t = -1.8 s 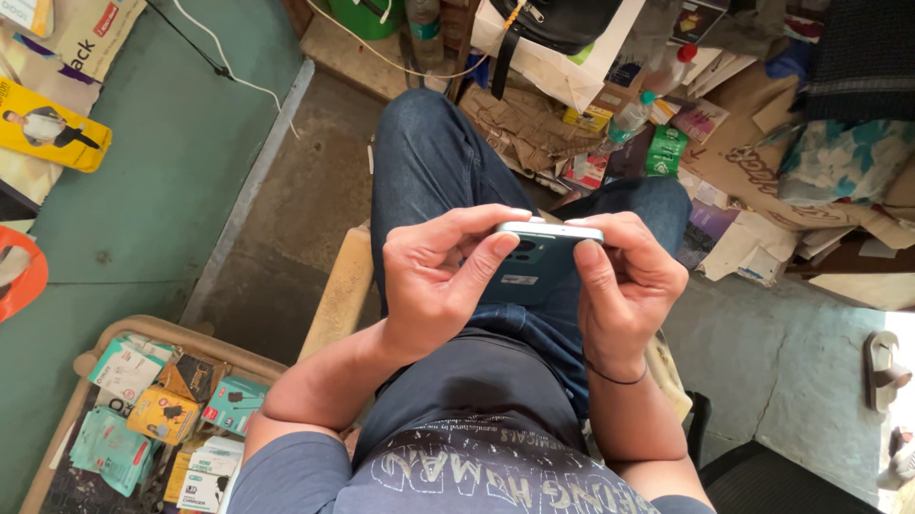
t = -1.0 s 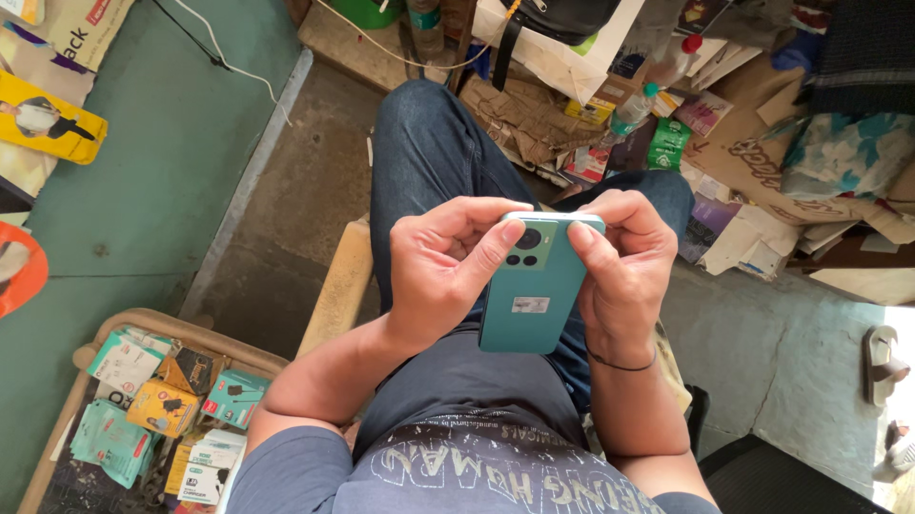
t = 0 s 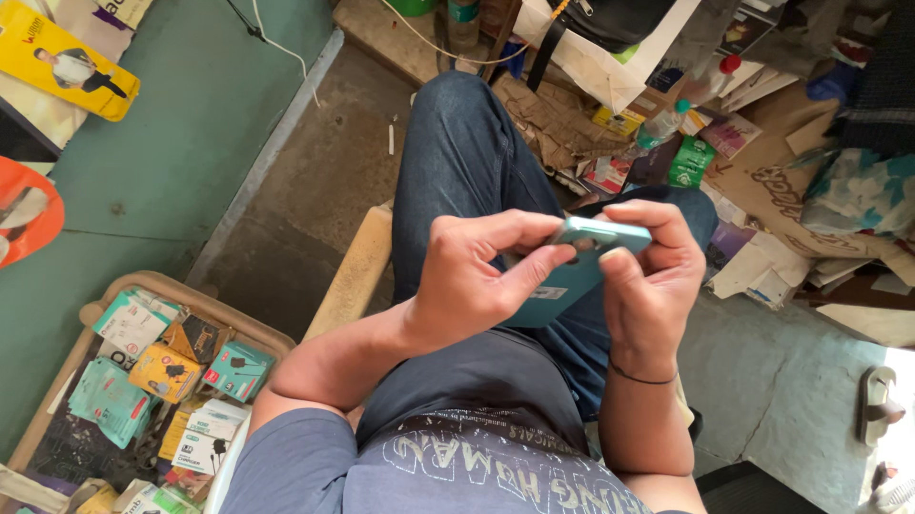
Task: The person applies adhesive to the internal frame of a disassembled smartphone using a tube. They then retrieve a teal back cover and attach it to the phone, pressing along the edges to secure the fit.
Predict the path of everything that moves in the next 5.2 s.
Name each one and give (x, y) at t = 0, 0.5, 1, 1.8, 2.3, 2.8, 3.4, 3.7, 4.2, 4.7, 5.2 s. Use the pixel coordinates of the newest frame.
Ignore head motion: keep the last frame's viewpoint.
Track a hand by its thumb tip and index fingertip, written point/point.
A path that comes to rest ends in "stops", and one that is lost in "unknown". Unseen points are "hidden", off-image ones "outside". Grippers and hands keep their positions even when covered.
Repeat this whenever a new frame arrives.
teal smartphone: (569, 270) (578, 260) (597, 252) (588, 256) (557, 241) (572, 245) (584, 247) (583, 248) (566, 251) (553, 257) (560, 259)
left hand: (562, 251)/(565, 228) (577, 269)/(578, 218) (574, 262)/(578, 231) (552, 254)/(548, 240) (558, 237)/(499, 190) (562, 224)/(527, 197) (529, 202)/(550, 199) (532, 202)/(546, 201) (528, 205)/(554, 188) (542, 223)/(552, 191) (545, 228)/(553, 208)
right hand: (612, 249)/(621, 220) (619, 250)/(625, 231) (609, 270)/(630, 242) (595, 260)/(633, 218) (580, 244)/(617, 239) (590, 249)/(632, 247) (610, 255)/(647, 251) (611, 257)/(644, 253) (607, 251)/(620, 255) (569, 268)/(583, 255) (570, 274)/(585, 257)

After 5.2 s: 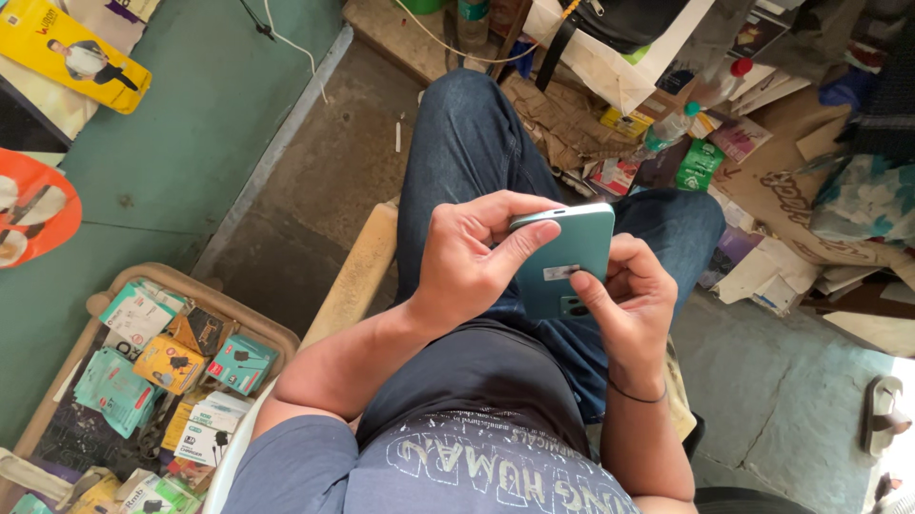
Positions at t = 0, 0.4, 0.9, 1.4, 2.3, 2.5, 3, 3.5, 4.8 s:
teal smartphone: (565, 260) (574, 264) (594, 248) (647, 231) (651, 251) (650, 251) (636, 248) (628, 245) (572, 259)
left hand: (551, 229)/(559, 209) (562, 231)/(575, 208) (569, 247)/(582, 205) (549, 287)/(568, 249) (539, 267)/(556, 247) (545, 270)/(552, 255) (556, 251)/(567, 237) (562, 240)/(566, 210) (571, 201)/(589, 184)
right hand: (575, 275)/(590, 259) (585, 264)/(604, 242) (608, 245)/(623, 213) (677, 236)/(679, 215) (677, 267)/(695, 240) (673, 267)/(695, 238) (645, 256)/(679, 231) (631, 256)/(674, 227) (577, 262)/(604, 230)

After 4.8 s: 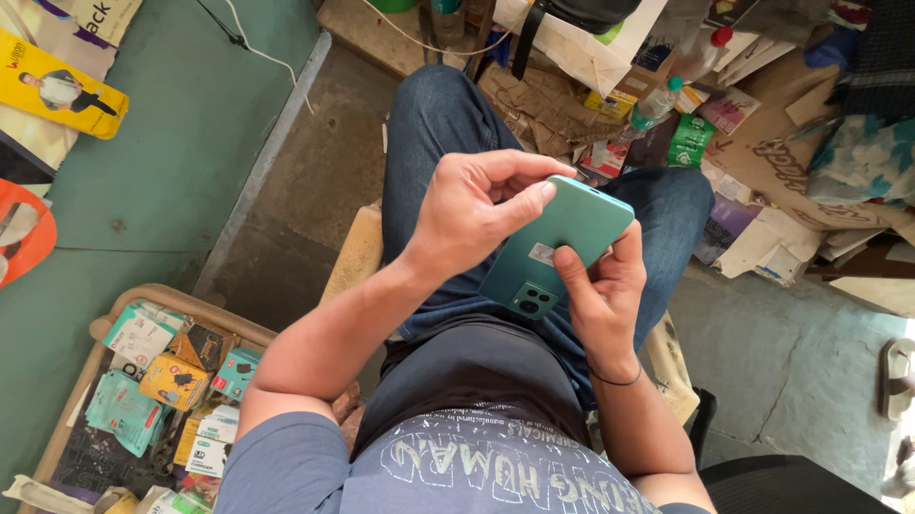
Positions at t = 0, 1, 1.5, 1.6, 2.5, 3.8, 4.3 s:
teal smartphone: (556, 247) (524, 239) (502, 237) (498, 233) (477, 190) (489, 184) (484, 195)
left hand: (548, 189)/(565, 170) (528, 179)/(527, 173) (507, 170)/(503, 168) (492, 169)/(501, 163) (426, 154)/(436, 151) (460, 174)/(467, 160) (468, 172)/(464, 177)
right hand: (562, 249)/(587, 215) (524, 238)/(534, 210) (494, 229)/(500, 209) (488, 224)/(491, 204) (490, 190)/(483, 169) (490, 171)/(502, 151) (484, 187)/(491, 165)

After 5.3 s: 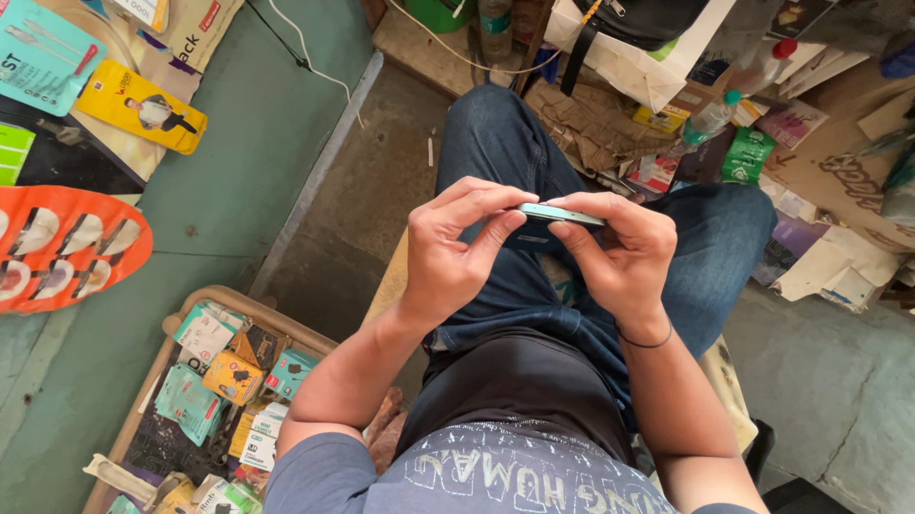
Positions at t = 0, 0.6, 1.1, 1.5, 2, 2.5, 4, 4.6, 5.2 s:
teal smartphone: (548, 227) (552, 267) (555, 306) (554, 316) (555, 318) (552, 303) (543, 306) (542, 302) (549, 297)
left hand: (520, 213)/(528, 193) (526, 253)/(539, 226) (538, 274)/(549, 245) (548, 285)/(555, 251) (531, 282)/(556, 245) (538, 283)/(550, 239) (526, 265)/(533, 245) (529, 269)/(533, 249) (533, 276)/(538, 248)
right hand: (553, 223)/(562, 199) (574, 245)/(578, 224) (588, 257)/(579, 239) (597, 258)/(581, 240) (601, 254)/(581, 239) (591, 249)/(579, 231) (585, 260)/(565, 249) (581, 272)/(565, 253) (580, 269)/(573, 250)

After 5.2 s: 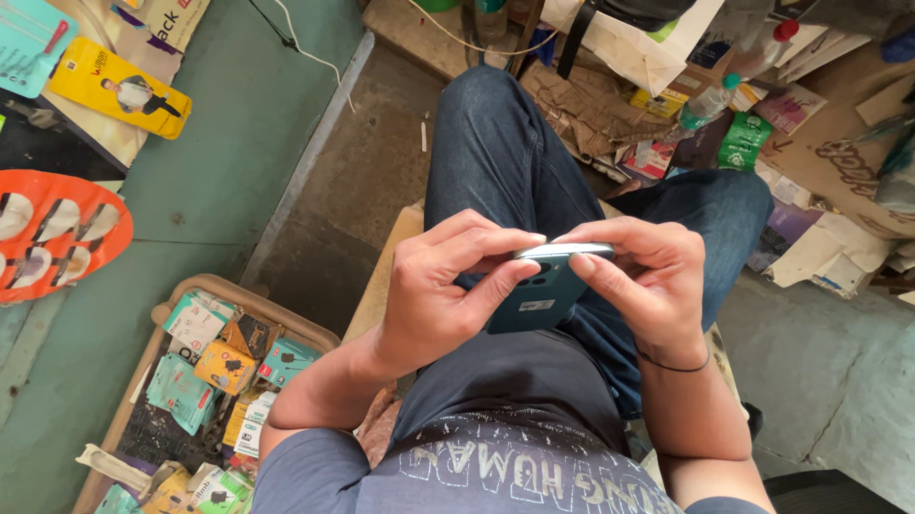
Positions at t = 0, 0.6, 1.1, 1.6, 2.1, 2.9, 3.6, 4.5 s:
teal smartphone: (545, 287) (535, 289) (527, 265) (529, 252) (531, 257) (535, 262) (534, 266) (549, 253)
left hand: (529, 266)/(535, 237) (515, 264)/(522, 233) (487, 239)/(491, 215) (529, 208)/(545, 187) (523, 215)/(539, 195) (537, 225)/(539, 209) (534, 232)/(538, 214) (507, 202)/(506, 190)
right hand: (576, 258)/(570, 239) (592, 261)/(562, 240) (564, 260)/(554, 221) (554, 249)/(554, 225) (550, 254)/(553, 228) (553, 255)/(557, 234) (553, 259)/(560, 236) (586, 268)/(585, 243)

